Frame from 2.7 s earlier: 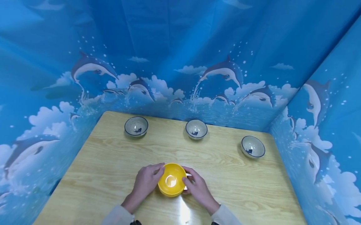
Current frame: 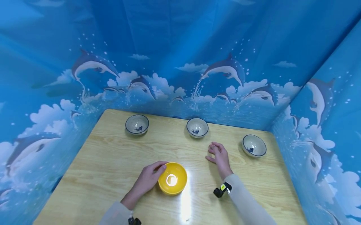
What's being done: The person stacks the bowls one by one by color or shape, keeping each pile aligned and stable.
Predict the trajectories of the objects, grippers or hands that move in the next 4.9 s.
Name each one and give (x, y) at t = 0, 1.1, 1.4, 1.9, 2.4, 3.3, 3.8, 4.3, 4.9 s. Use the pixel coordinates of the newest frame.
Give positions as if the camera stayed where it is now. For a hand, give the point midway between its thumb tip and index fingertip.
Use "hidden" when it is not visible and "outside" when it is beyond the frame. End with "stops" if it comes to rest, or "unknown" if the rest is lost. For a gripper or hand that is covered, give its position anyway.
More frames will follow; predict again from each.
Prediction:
blue-rimmed ceramic bowl: (197, 128) (197, 128) (197, 128) (197, 128) (197, 128) (197, 127) (196, 129) (196, 131) (198, 140)
right hand: (212, 144) (215, 133) (216, 130) (214, 128) (210, 128) (205, 128) (204, 129) (205, 130) (207, 137)

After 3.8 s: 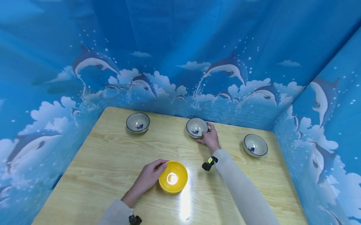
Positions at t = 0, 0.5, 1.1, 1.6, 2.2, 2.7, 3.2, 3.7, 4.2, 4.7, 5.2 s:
blue-rimmed ceramic bowl: (197, 128) (197, 129) (199, 139) (201, 148) (204, 163) (208, 170) (211, 175) (213, 179) (211, 181) stops
right hand: (205, 127) (206, 129) (208, 136) (210, 145) (212, 157) (215, 164) (219, 169) (220, 172) (218, 174) stops

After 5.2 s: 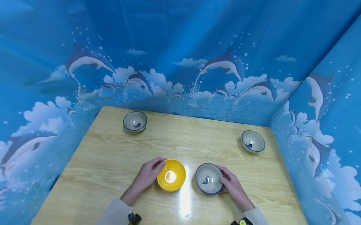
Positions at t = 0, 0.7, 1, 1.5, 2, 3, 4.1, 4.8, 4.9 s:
left hand: (166, 161) (163, 157) (160, 154) (147, 146) (134, 138) (120, 131) (121, 123) (123, 121) (123, 121)

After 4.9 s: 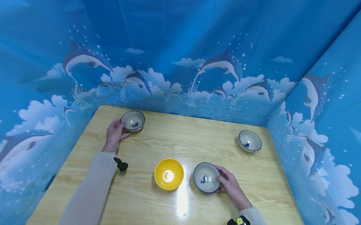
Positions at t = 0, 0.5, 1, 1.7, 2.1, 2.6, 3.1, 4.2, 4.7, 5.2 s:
blue-rimmed ceramic bowl: (133, 121) (133, 121) (134, 123) (142, 124) (149, 126) (157, 129) (164, 132) (177, 137) (185, 142) (191, 148)
left hand: (121, 120) (122, 121) (123, 123) (131, 123) (138, 124) (146, 126) (153, 127) (168, 130) (177, 134) (185, 138)

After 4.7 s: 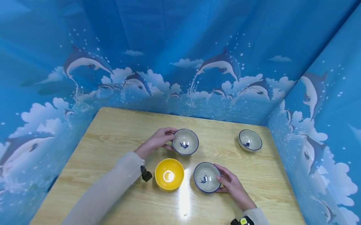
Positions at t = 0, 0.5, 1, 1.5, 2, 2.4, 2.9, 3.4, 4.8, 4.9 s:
blue-rimmed ceramic bowl: (185, 142) (191, 148) (197, 155) (201, 161) (204, 167) (206, 171) (207, 173) stops
left hand: (177, 134) (185, 139) (190, 145) (196, 151) (198, 156) (201, 159) (204, 161) (205, 162) stops

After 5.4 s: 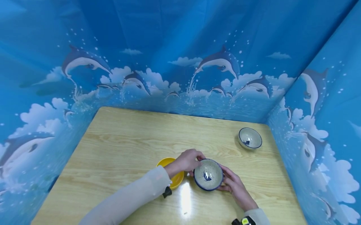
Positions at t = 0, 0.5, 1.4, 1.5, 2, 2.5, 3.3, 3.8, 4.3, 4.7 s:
right hand: (219, 171) (219, 171) (219, 169) (220, 168) (219, 167) (219, 168) (233, 159) (244, 154) (248, 151) (250, 149)

